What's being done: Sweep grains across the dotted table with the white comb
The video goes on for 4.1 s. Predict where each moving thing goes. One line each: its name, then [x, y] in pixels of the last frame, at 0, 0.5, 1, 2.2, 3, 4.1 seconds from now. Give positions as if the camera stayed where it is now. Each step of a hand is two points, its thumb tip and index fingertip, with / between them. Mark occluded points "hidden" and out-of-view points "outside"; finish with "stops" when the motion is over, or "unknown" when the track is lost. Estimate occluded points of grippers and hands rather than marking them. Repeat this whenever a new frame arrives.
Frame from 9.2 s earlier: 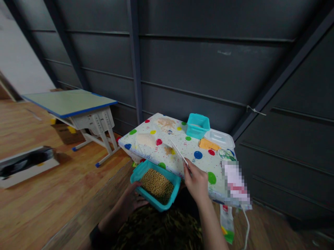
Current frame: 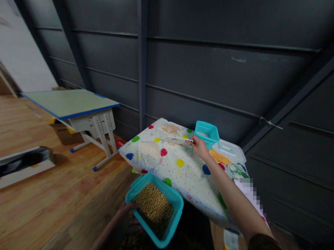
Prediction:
white plastic comb: [178, 140] [172, 142] hidden [179, 143] [181, 157] [181, 155]
right hand: [187, 142]/[191, 143] [176, 141]/[180, 143] unknown

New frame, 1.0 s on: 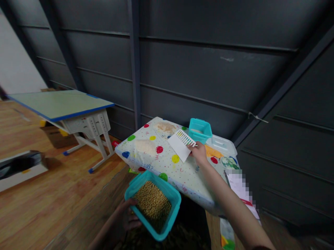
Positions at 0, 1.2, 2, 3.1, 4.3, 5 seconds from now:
white plastic comb: hidden [174, 140] [177, 153] [176, 151] [180, 150] [174, 153]

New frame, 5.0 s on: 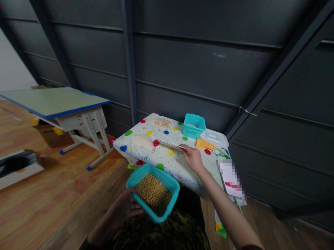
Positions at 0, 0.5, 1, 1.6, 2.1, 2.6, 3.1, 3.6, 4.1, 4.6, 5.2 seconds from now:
right hand: [182, 150]/[176, 148] [180, 149]/[175, 148] [179, 146]/[175, 144] [177, 148]/[173, 147] [179, 148]/[176, 150] [184, 147]/[181, 148] [185, 146]/[183, 148] [185, 146]/[183, 147] [184, 147]/[184, 149] [184, 149]/[183, 151] [184, 150]/[184, 153]

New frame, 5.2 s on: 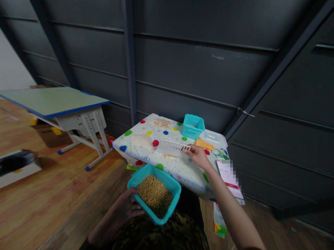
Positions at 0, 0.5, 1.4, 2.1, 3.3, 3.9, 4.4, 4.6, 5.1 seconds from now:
white plastic comb: [173, 149] [170, 149] [171, 151] [174, 153] [172, 155] [175, 156] [180, 154] [180, 153] [179, 156]
small patch of loose soybeans: [169, 156] [168, 157] [167, 159] hidden hidden hidden [169, 159] [169, 160] [170, 164]
right hand: [183, 150]/[183, 153] [180, 150]/[183, 155] [180, 150]/[183, 155] [182, 155]/[186, 161] [180, 159]/[183, 165] [185, 158]/[188, 164] [190, 153]/[197, 161] [189, 152]/[197, 160] [188, 155]/[196, 161]

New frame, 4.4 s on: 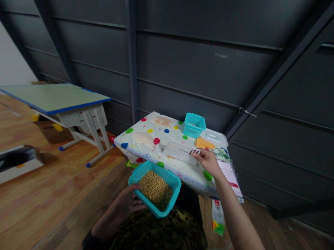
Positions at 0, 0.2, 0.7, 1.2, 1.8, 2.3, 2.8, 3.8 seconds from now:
small patch of loose soybeans: [170, 157] [170, 157] [171, 161] [170, 163] [171, 163] stops
right hand: [190, 151]/[198, 159] [190, 150]/[197, 158] [189, 153]/[196, 159] [188, 155]/[194, 161] [189, 155]/[192, 160] [188, 157]/[192, 162] stops

